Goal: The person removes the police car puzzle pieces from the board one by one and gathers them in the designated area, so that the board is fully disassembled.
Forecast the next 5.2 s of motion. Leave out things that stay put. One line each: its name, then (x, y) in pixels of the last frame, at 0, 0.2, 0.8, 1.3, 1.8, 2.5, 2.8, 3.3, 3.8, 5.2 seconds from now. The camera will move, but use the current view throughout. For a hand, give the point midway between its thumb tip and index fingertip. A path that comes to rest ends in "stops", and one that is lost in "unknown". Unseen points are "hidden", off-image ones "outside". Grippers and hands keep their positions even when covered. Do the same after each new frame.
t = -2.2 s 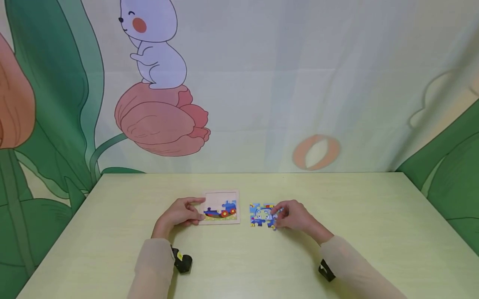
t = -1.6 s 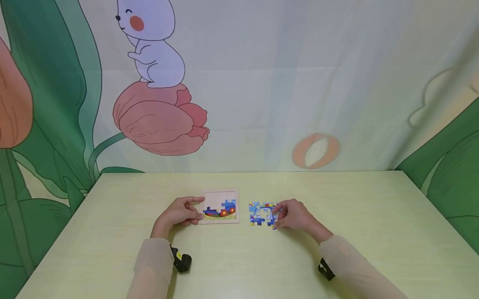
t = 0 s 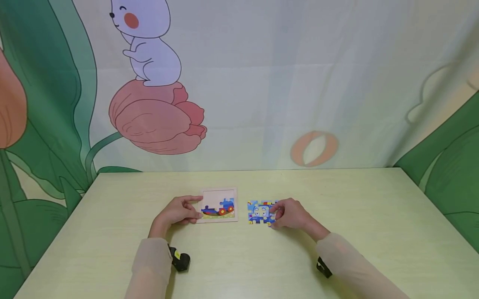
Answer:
light blue edge puzzle piece: (228, 203) (228, 203) (228, 203) (228, 203) (228, 204) (227, 202) (238, 199) (278, 206) (284, 216) (284, 218)
right hand: (269, 215) (269, 214) (259, 207) (229, 199) (229, 199) (228, 198) (237, 195) (272, 203) (279, 212) (281, 213)

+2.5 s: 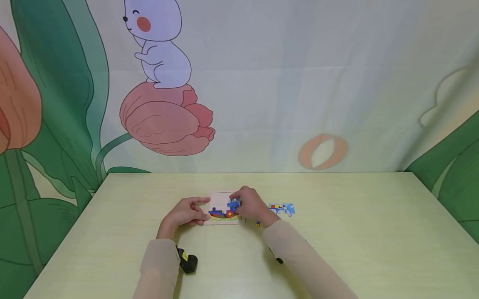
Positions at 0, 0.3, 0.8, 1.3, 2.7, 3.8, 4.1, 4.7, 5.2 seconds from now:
light blue edge puzzle piece: (234, 204) (245, 201) (285, 210) (292, 220) stops
right hand: (235, 200) (244, 198) (280, 206) (287, 215) (288, 216) (288, 215) (283, 209) (229, 205) (217, 206)

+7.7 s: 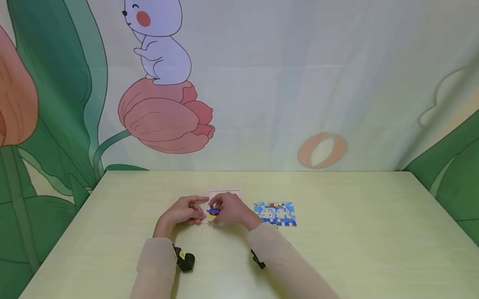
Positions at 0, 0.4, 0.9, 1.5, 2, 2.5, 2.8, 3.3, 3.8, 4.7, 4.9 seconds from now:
blue and yellow corner puzzle piece: (213, 213) (244, 219) (263, 234) stops
right hand: (215, 211) (241, 215) (260, 229) (260, 230) (262, 227) (261, 226) (261, 226) (259, 223) (230, 206) (228, 207) (227, 208)

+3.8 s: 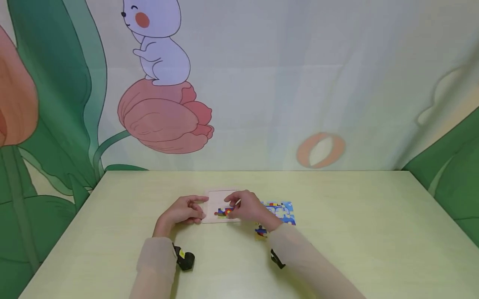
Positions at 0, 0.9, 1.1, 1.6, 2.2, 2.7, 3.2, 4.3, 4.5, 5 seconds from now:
red and blue edge puzzle piece: (224, 213) (224, 212) (224, 212) (221, 214) (239, 211) (276, 228) (277, 233) stops
right hand: (229, 206) (227, 207) (226, 208) (222, 210) (244, 207) (277, 222) (276, 228) (276, 227) (276, 227) (275, 222)

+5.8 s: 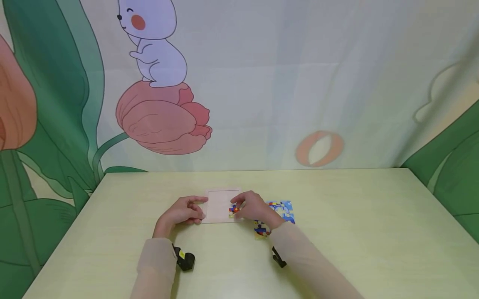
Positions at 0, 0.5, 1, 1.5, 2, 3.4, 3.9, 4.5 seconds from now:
red and yellow corner puzzle piece: (234, 211) (233, 211) (234, 211) (234, 211) (234, 211) (287, 217) (296, 232) (294, 234)
right hand: (234, 205) (235, 206) (235, 207) (236, 207) (235, 207) (283, 205) (292, 219) (291, 228)

